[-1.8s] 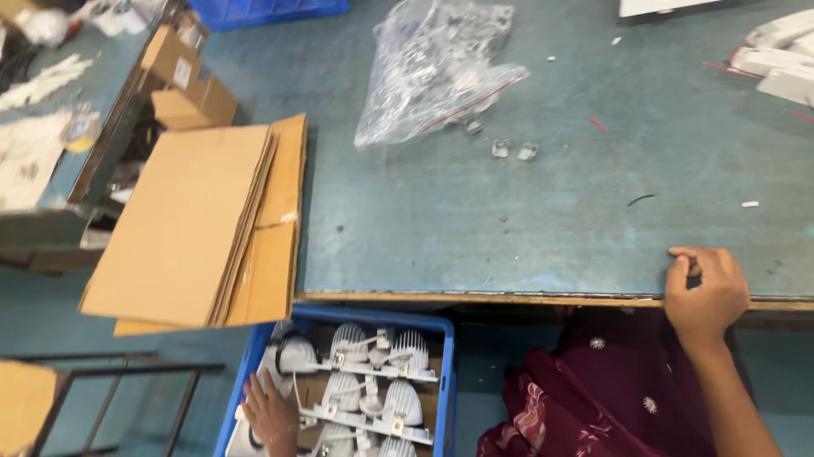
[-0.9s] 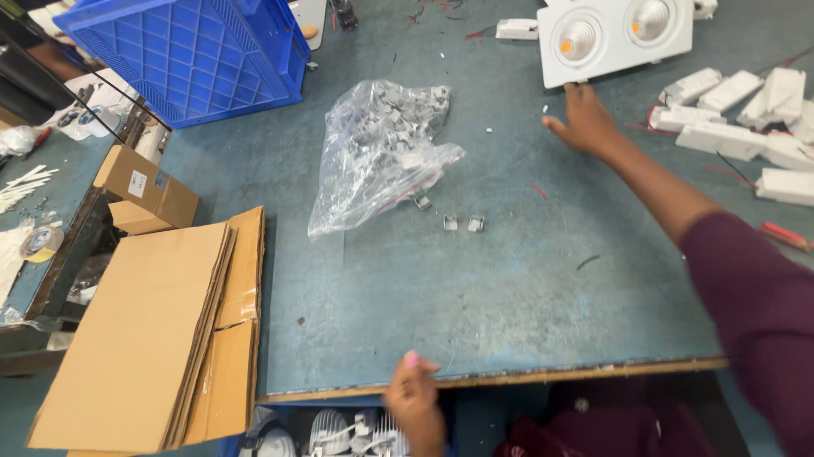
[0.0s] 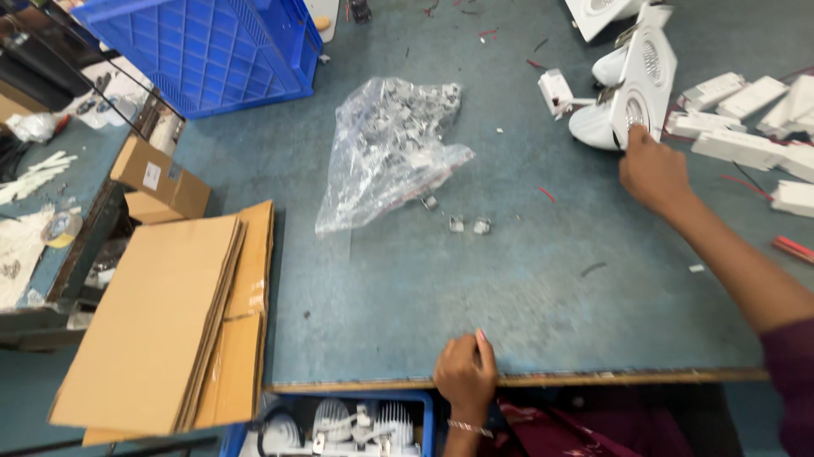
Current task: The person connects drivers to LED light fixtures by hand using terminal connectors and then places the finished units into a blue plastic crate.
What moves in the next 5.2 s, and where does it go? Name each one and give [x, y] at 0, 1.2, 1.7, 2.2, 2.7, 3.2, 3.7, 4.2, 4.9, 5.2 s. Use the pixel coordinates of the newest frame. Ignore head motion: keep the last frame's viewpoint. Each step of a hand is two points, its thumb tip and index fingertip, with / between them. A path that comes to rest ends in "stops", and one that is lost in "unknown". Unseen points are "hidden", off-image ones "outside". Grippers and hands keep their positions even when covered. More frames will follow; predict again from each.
white twin LED downlight fixture: [636, 86] [742, 249] stops
white LED driver with wires: hidden [663, 402] [695, 418] outside outside outside [707, 399] [698, 372] [698, 376] [700, 379]
white LED driver with wires: [555, 91] [634, 171] stops
small grey terminal cap: [482, 226] [496, 286] [635, 396] [719, 389] [687, 394] [679, 403] [658, 314] [657, 307] [661, 316] [660, 319]
left hand: [480, 332]/[478, 352] [502, 298]/[500, 285] [643, 400]/[631, 361] [612, 404]/[589, 385] [685, 410]/[669, 388] [685, 413]/[681, 395] [644, 338]/[621, 293] [644, 342]/[630, 308] stops
right hand: [630, 158]/[639, 140] [649, 396]/[653, 367] [647, 411]/[634, 382] [725, 394]/[717, 375] [692, 404]/[695, 382] [685, 417]/[677, 386] [668, 342]/[662, 308] [666, 327]/[655, 299] [671, 336]/[658, 308] [669, 339]/[661, 312]

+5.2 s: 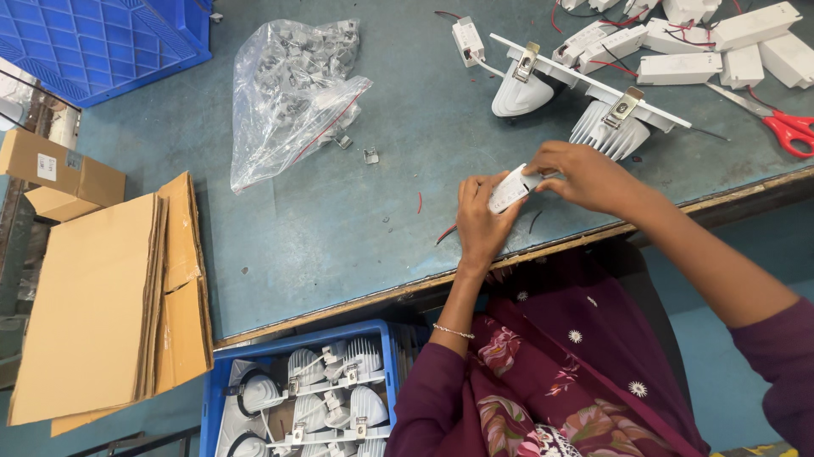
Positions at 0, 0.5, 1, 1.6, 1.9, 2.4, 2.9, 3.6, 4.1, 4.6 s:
right hand: [539, 193]/[529, 172] [532, 197]/[539, 174] [535, 202]/[525, 190] [537, 195]/[524, 171] [543, 202]/[529, 193] [558, 198]/[532, 196] [542, 197]/[528, 183] [550, 183]/[534, 163] [551, 194]/[533, 174] [539, 195]/[523, 179]

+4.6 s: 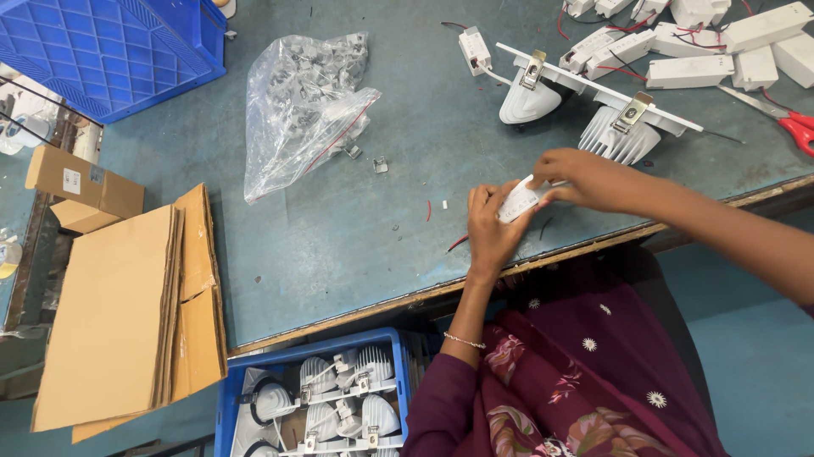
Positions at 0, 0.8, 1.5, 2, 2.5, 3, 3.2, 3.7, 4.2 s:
white LED driver with wires: [520, 199] [525, 198] [525, 198] [511, 177] [513, 164] [515, 162] [510, 166] [488, 177] [488, 177]
white LED driver with wires: [474, 51] [474, 51] [474, 51] [474, 51] [468, 49] [418, 61] [416, 129] [446, 166] [449, 159]
left hand: [535, 208]/[517, 182] [535, 208]/[521, 182] [534, 208]/[519, 181] [472, 157]/[458, 142] [460, 69]/[480, 45] [421, 82]/[404, 66] [422, 148]/[409, 124] [463, 164]/[454, 154] [463, 171]/[455, 145]
right hand: [548, 202]/[532, 186] [539, 202]/[539, 192] [538, 206]/[536, 187] [524, 177]/[526, 159] [511, 186]/[513, 160] [513, 183]/[515, 157] [511, 184]/[512, 163] [490, 164]/[491, 155] [362, 184]/[361, 170]

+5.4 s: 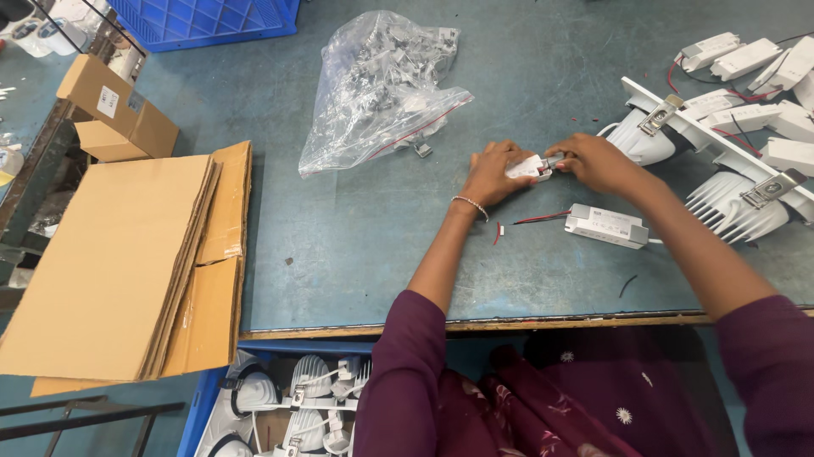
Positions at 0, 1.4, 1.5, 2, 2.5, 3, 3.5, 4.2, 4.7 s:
small grey terminal cap: [553, 160] [547, 162] [545, 162] [543, 167] [539, 168] [544, 167] [545, 167] [541, 175] [538, 174]
right hand: [559, 166]/[549, 154] [554, 173]/[546, 155] [550, 174]/[546, 154] [547, 177]/[549, 161] [545, 182]/[548, 162] [547, 176]/[544, 165] [556, 178]/[546, 165] [550, 182]/[547, 167] [548, 184]/[543, 168]

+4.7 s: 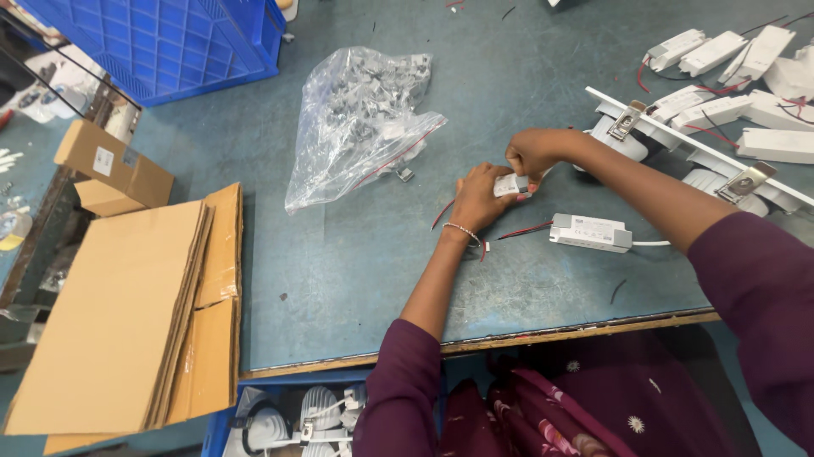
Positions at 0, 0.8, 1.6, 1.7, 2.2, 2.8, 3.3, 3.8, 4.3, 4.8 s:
left hand: [523, 198]/[512, 173] [520, 193]/[513, 178] [516, 191]/[509, 182] [515, 191]/[509, 183] [515, 199]/[499, 173] [506, 184]/[513, 158] [522, 190]/[511, 161] [507, 183]/[500, 173] [518, 200]/[509, 178] [519, 191]/[512, 179]
right hand: [534, 192]/[527, 176] [533, 188]/[526, 180] [525, 190]/[523, 185] [524, 190]/[521, 183] [521, 193]/[523, 180] [521, 183]/[514, 167] [526, 168]/[517, 163] [525, 193]/[520, 169] [519, 197]/[520, 180] [515, 195]/[525, 179]

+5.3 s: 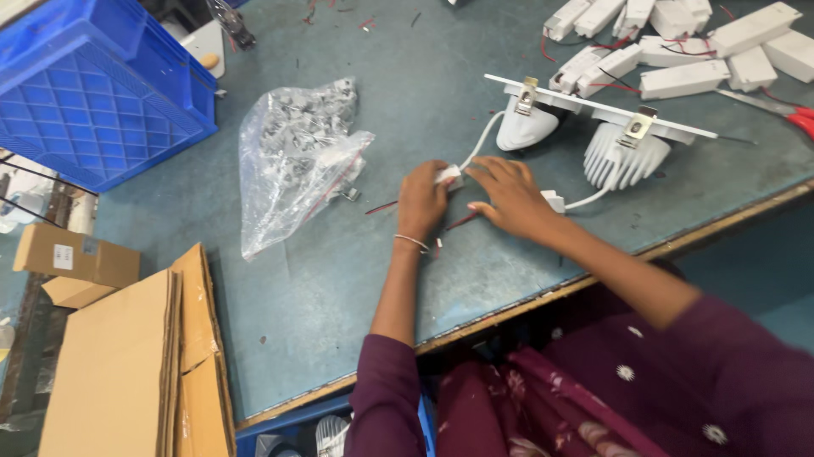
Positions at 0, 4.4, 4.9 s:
white twin LED downlight fixture: [588, 122] outside outside
white LED driver with wires: [443, 176] outside outside
left hand: [452, 181]/[445, 167] outside outside

